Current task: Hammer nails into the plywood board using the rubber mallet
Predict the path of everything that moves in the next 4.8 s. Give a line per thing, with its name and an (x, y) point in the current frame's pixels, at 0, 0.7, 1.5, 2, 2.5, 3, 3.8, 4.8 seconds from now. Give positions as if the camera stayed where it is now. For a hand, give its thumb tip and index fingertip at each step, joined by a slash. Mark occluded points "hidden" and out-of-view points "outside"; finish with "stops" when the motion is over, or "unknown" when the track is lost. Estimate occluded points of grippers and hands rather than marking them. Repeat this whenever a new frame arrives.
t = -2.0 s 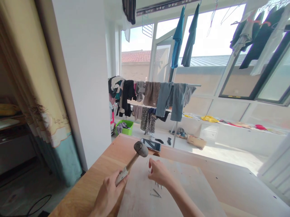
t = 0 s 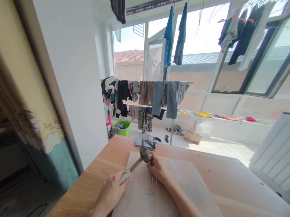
rubber mallet: (135, 166) (128, 160) (128, 160) (135, 160) (140, 166) (130, 160) (129, 159) (132, 160)
metal nail: hidden (148, 175) (152, 163) (152, 161) hidden hidden (152, 163) (152, 163)
metal nail: hidden hidden hidden hidden hidden hidden (160, 175) (157, 164)
left hand: (128, 177)/(127, 177) (124, 173)/(124, 174) (124, 173)/(124, 175) (129, 173)/(129, 174) (132, 177)/(132, 177) (126, 173)/(127, 175) (126, 172)/(126, 174) (128, 173)/(128, 174)
right hand: (150, 165)/(145, 155) (153, 175)/(149, 168) (153, 164)/(151, 163) (155, 165)/(151, 156) (159, 164)/(155, 152) (156, 179)/(149, 174) (166, 176)/(161, 177) (158, 165)/(155, 160)

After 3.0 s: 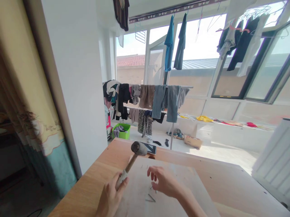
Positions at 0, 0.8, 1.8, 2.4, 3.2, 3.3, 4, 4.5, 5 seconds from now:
rubber mallet: (130, 164) (129, 163) (132, 164) (145, 168) (142, 167) (138, 165) (134, 161) stops
metal nail: hidden (160, 181) (157, 169) stops
metal nail: hidden (152, 187) (152, 187) (152, 187) (152, 187) (152, 187) (156, 172) (162, 167) (164, 169)
left hand: (126, 177)/(127, 180) (126, 176)/(126, 179) (128, 178)/(128, 179) (138, 180)/(137, 179) (138, 179)/(137, 177) (135, 177)/(134, 178) (132, 173)/(131, 179) stops
right hand: (156, 185)/(149, 180) (166, 182)/(162, 183) (158, 170)/(155, 164) (158, 169)/(157, 168) (161, 172)/(161, 167) (160, 178)/(159, 176) (161, 175)/(156, 175) (164, 167)/(161, 171) (164, 168)/(164, 170)

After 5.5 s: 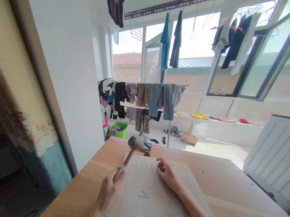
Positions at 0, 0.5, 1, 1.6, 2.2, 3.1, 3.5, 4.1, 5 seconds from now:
rubber mallet: (128, 159) (140, 164) (147, 171) (140, 163) (138, 162) (139, 162) (139, 163) (141, 165) (152, 173)
metal nail: (152, 185) (152, 185) (152, 185) (152, 185) (149, 182) (160, 178) (169, 165) (165, 169) (165, 171)
left hand: (124, 171)/(124, 174) (134, 174)/(134, 173) (139, 180)/(140, 177) (136, 173)/(136, 172) (135, 172)/(135, 172) (135, 173)/(135, 172) (135, 173)/(135, 172) (137, 175)/(136, 173) (144, 183)/(143, 181)
right hand: (160, 169)/(156, 164) (160, 170)/(156, 161) (161, 169)/(158, 166) (159, 167)/(160, 167) (157, 185)/(151, 186) (167, 181)/(163, 187) (170, 164)/(169, 166) (166, 167)/(166, 169) (167, 171)/(164, 161)

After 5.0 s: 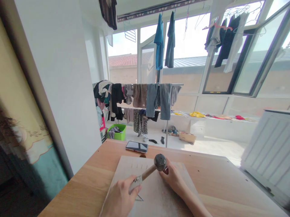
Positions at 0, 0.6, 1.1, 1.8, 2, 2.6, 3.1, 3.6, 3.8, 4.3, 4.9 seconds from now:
rubber mallet: (146, 175) (147, 175) (137, 165) (138, 166) (138, 166) (139, 167) (140, 168) (141, 168) (141, 168) (142, 170) (147, 168)
metal nail: (140, 198) (140, 198) (140, 198) (141, 199) (146, 192) (155, 176) (166, 169) (166, 170) stops
metal nail: (138, 200) (138, 200) (138, 200) (146, 198) (148, 197) (157, 195) stops
left hand: (137, 185)/(137, 183) (140, 185)/(140, 187) (134, 177)/(134, 181) (135, 179)/(135, 178) (135, 180)/(135, 179) (136, 180)/(135, 180) (135, 181)/(134, 180) (136, 181)/(134, 181) (135, 182)/(134, 182) (138, 184)/(137, 181) (141, 180)/(141, 181)
right hand: (162, 171)/(159, 161) (163, 172)/(159, 162) (147, 191)/(144, 185) (147, 202)/(145, 208) (155, 197)/(148, 197) (161, 183)/(155, 181) (168, 168)/(164, 168) (167, 170)/(163, 164) (167, 171)/(162, 164) stops

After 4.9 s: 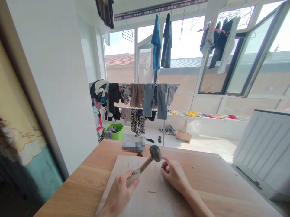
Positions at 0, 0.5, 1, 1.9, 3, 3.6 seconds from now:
rubber mallet: (143, 167) (150, 171) (145, 167) (140, 162) (142, 163) (146, 167)
metal nail: (153, 192) (153, 192) (153, 192) (168, 166) (169, 170) (169, 171)
left hand: (138, 178)/(138, 179) (143, 182)/(142, 178) (141, 177)/(141, 180) (137, 172)/(137, 177) (138, 174)/(138, 177) (141, 178)/(141, 178)
right hand: (164, 170)/(159, 163) (167, 171)/(162, 158) (165, 167)/(164, 159) (169, 167)/(167, 166) (171, 172)/(168, 169) (171, 172)/(167, 164)

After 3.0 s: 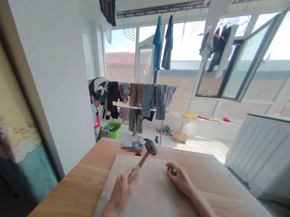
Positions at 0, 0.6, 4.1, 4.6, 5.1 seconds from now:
rubber mallet: (141, 162) (145, 166) (154, 200) stops
plywood board: (148, 189) (148, 189) (204, 204) (155, 198) (145, 194)
metal nail: (167, 169) (167, 170) (167, 163) stops
left hand: (138, 173)/(138, 176) (140, 177)/(140, 177) outside (117, 205)/(118, 199) (123, 155)/(124, 153)
right hand: (169, 172)/(166, 169) (169, 171)/(165, 164) (261, 207)/(250, 199) (196, 185)/(193, 175) (171, 147)/(168, 141)

